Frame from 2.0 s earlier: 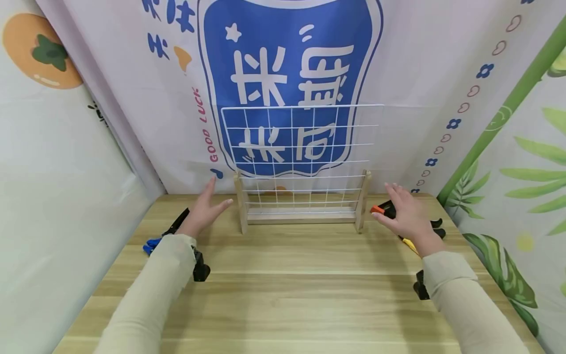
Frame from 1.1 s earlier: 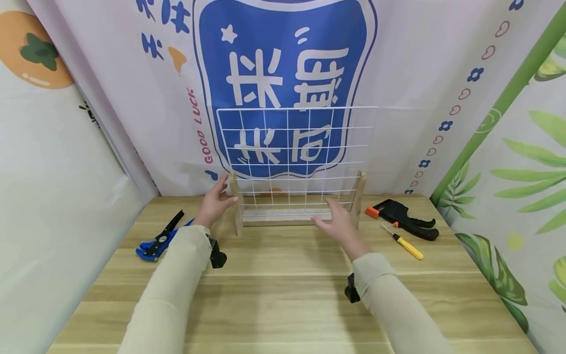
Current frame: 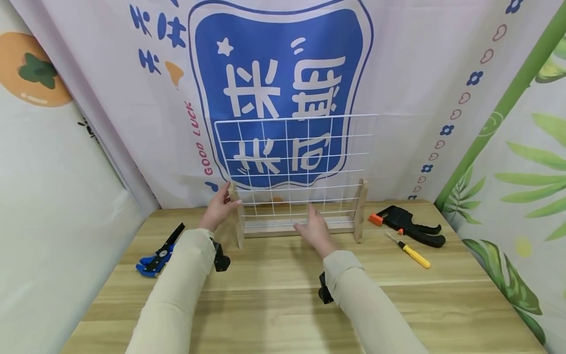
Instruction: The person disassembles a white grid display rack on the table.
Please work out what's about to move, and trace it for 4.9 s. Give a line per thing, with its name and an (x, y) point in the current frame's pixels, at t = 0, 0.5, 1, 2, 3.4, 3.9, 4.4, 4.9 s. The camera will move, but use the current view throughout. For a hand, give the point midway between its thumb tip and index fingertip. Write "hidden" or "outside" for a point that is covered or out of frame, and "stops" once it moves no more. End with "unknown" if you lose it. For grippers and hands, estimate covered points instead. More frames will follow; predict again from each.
white wire grid panel: (298, 174) (296, 175) (296, 177) (296, 183) (298, 201) (299, 207) (297, 209) (294, 214)
wooden rack stand: (298, 230) (298, 229) (298, 230) (301, 236) (306, 250) (307, 256) (306, 260) (303, 266)
left hand: (228, 190) (231, 192) (232, 197) (228, 208) (235, 235) (235, 248) (233, 254) (228, 263)
right hand: (295, 212) (295, 211) (295, 212) (296, 217) (299, 225) (299, 230) (297, 233) (294, 241)

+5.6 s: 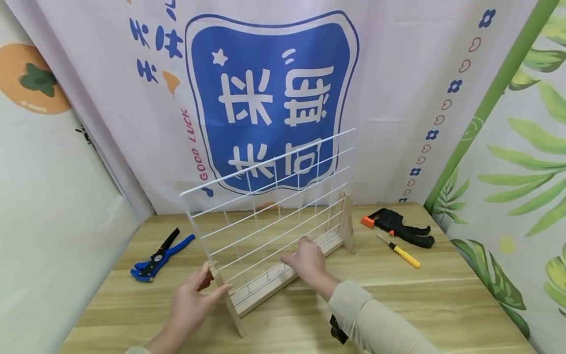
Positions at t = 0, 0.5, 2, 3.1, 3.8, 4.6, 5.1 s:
white wire grid panel: (279, 221) (276, 222) (278, 222) (275, 215) (275, 208) (278, 203) (279, 200)

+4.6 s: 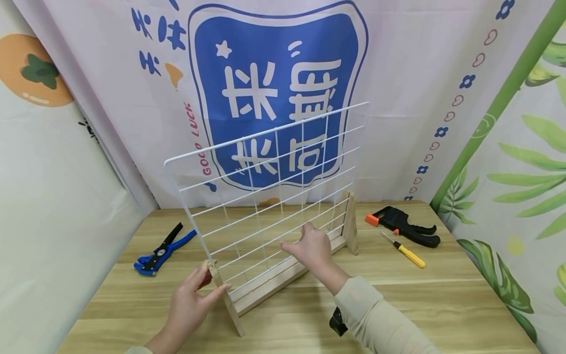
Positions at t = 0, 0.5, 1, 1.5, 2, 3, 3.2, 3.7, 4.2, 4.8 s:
white wire grid panel: (281, 200) (282, 197) (281, 195) (280, 193) (278, 189) (279, 184) (280, 183) (277, 180) (274, 177) (278, 172)
right hand: (284, 242) (283, 240) (283, 239) (283, 237) (283, 234) (282, 232) (282, 231) (282, 228) stops

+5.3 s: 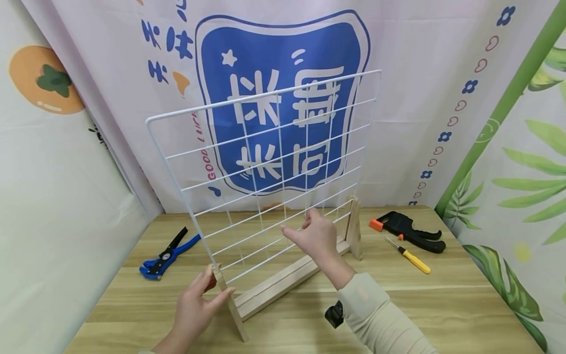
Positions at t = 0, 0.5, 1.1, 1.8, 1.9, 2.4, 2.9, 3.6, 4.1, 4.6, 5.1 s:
white wire grid panel: (282, 174) (283, 170) (279, 165) (275, 163) (275, 162) (273, 157) (269, 154) (271, 154) (275, 160) (287, 169) (321, 177)
right hand: (286, 227) (285, 224) (284, 221) (284, 219) (284, 218) (284, 216) (282, 214) (284, 215) (288, 221) (293, 227) (308, 231)

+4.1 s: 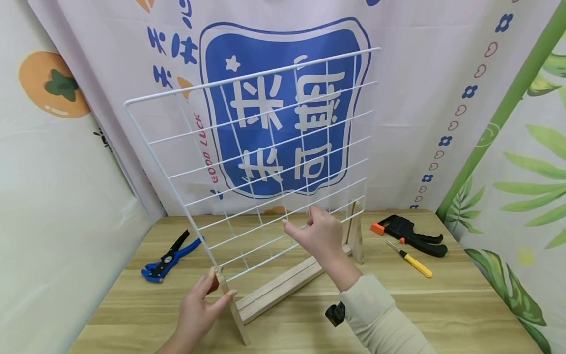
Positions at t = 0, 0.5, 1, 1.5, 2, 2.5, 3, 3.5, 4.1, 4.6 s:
white wire grid panel: (277, 163) (289, 172) (323, 180) (340, 194) (343, 204) (356, 210) (354, 221) (344, 230) (339, 244) (342, 248)
wooden rack stand: (296, 282) (296, 282) (297, 281) (296, 282) (292, 280) (277, 274) (263, 271) (251, 268) (230, 267) (220, 266)
left hand: (220, 279) (220, 281) (222, 279) (221, 278) (218, 277) (200, 273) (181, 271) (168, 273) (149, 279) (137, 282)
right hand: (290, 224) (295, 230) (310, 234) (325, 247) (336, 257) (344, 262) (344, 268) (342, 272) stops

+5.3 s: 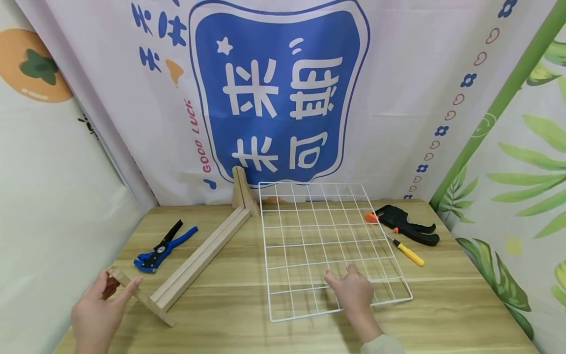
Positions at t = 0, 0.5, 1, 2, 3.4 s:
white wire grid panel: (327, 246) (324, 245) (320, 246) (317, 251) (313, 248)
right hand: (329, 269) (323, 270) (317, 270) (312, 267) (302, 272)

